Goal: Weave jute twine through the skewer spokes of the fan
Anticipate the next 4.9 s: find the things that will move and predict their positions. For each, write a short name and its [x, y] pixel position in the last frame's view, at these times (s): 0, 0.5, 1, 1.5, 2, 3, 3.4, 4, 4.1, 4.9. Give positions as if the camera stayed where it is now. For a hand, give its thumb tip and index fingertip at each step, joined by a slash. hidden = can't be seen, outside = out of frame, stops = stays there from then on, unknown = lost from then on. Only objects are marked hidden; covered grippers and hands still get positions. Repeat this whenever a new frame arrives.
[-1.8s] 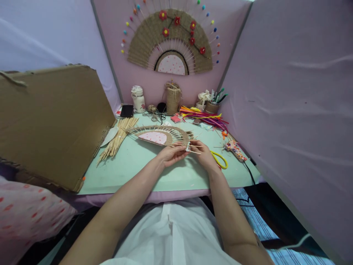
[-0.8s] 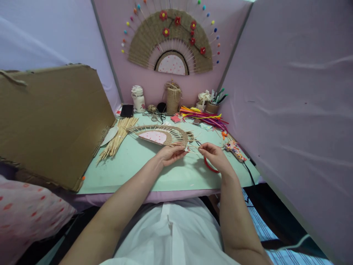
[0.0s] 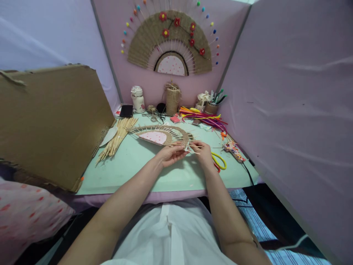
jute twine strand: [192, 145] [192, 145] [191, 149] [195, 154] [190, 159] [189, 160] [189, 160] [189, 163] [190, 163] [197, 164]
small white twine threader: [187, 148] [186, 149] [188, 150] hidden hidden [182, 168] hidden hidden hidden [191, 164]
left hand: [184, 147]/[185, 143] [184, 148]/[185, 146] [184, 146]/[182, 144] [178, 151]/[179, 149] [181, 163]/[184, 163] [181, 170]/[182, 168] [182, 171]/[188, 169] [185, 169]/[187, 166] [183, 170]/[185, 165] [193, 162]/[192, 163]
right hand: [189, 143]/[189, 145] [188, 143]/[188, 147] [192, 147]/[191, 149] [202, 153]/[200, 155] [189, 170]/[184, 171] [187, 169]/[184, 169] [185, 168]/[185, 170] [193, 171]/[192, 173] [198, 171]/[198, 173] [204, 159]/[204, 161]

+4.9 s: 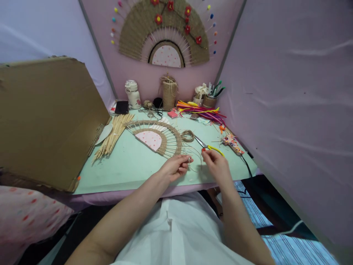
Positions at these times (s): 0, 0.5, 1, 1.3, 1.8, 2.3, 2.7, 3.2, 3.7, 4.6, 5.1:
red and yellow handled scissors: [206, 147] [215, 155] [214, 190] [212, 193] [211, 192] [210, 193] [207, 191] [202, 193] [210, 192] [211, 190] [203, 183]
right hand: [202, 153]/[202, 156] [216, 158]/[220, 160] [229, 194]/[211, 199] [226, 196]/[211, 201] [224, 192]/[209, 198] [223, 193]/[209, 199] [220, 192]/[206, 197] [205, 193]/[202, 200] [216, 192]/[210, 208] [212, 193]/[209, 202] [199, 196]/[207, 185]

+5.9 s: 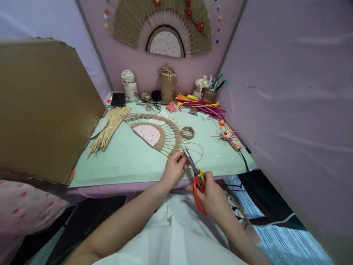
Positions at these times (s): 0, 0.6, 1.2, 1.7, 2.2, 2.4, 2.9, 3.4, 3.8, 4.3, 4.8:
red and yellow handled scissors: [197, 174] [197, 176] [198, 179] [198, 179] [198, 177] [197, 176] [197, 178] [201, 177] [212, 155] [210, 144] [210, 144]
right hand: [193, 185]/[202, 182] [193, 181]/[201, 184] [195, 182]/[200, 186] [197, 182]/[199, 188] [194, 189]/[201, 183] [194, 187]/[201, 182] [194, 184]/[201, 186] [197, 182]/[203, 185] [209, 159]/[217, 159] [202, 150]/[200, 150] [191, 158]/[190, 161]

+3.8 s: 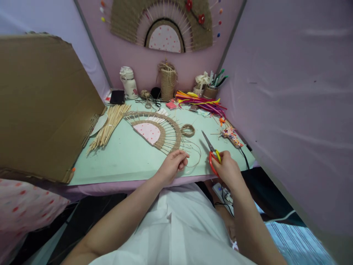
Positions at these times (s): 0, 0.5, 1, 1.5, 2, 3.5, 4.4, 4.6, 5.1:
red and yellow handled scissors: [213, 152] [211, 141] [211, 141] [211, 141] [211, 141] [211, 141] [211, 141] [211, 141] [214, 153]
left hand: [188, 153]/[189, 157] [190, 156]/[189, 157] [188, 158]/[189, 159] [187, 157]/[188, 158] [185, 159]/[187, 160] [186, 156]/[187, 158] [188, 153]/[186, 153] [188, 154]/[185, 155] [187, 154]/[183, 152]
right hand: [210, 157]/[218, 156] [202, 147]/[201, 147] [191, 156]/[191, 159] [192, 156]/[192, 159] [190, 158]/[191, 160] [191, 157]/[192, 160] [213, 147]/[216, 144] [212, 147]/[216, 147] [211, 164]/[215, 156]

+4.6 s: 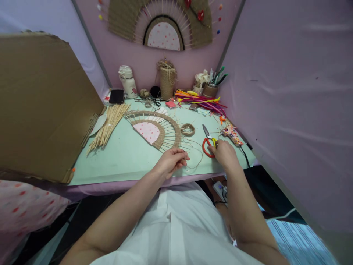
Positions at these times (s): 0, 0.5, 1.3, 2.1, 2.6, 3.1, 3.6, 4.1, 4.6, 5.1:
red and yellow handled scissors: [210, 140] [214, 152] [196, 167] [199, 168] [199, 169] [199, 170] [198, 169] [198, 170] [197, 168] [197, 168]
right hand: [211, 146]/[216, 146] [211, 163]/[215, 155] [196, 180]/[201, 174] [198, 176]/[207, 177] [200, 179]/[206, 177] [198, 181]/[205, 178] [198, 177]/[204, 178] [196, 176]/[205, 180] [196, 179]/[203, 174] [194, 173]/[202, 175]

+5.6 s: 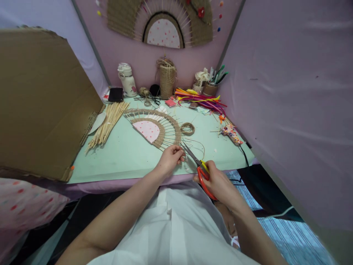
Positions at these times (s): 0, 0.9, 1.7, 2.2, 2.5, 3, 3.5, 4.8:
red and yellow handled scissors: [200, 165] [195, 165] [194, 164] [193, 165] [195, 166] [201, 153] [196, 144] [193, 144]
jute twine strand: [197, 150] [196, 150] [196, 150] [196, 151] [196, 151] [191, 156] [187, 155] [187, 156]
right hand: [197, 176]/[204, 171] [191, 172]/[200, 172] [190, 174]/[199, 169] [190, 172]/[199, 171] [192, 172]/[201, 172] [194, 162]/[201, 161] [186, 151]/[194, 149] [185, 152]/[194, 150]

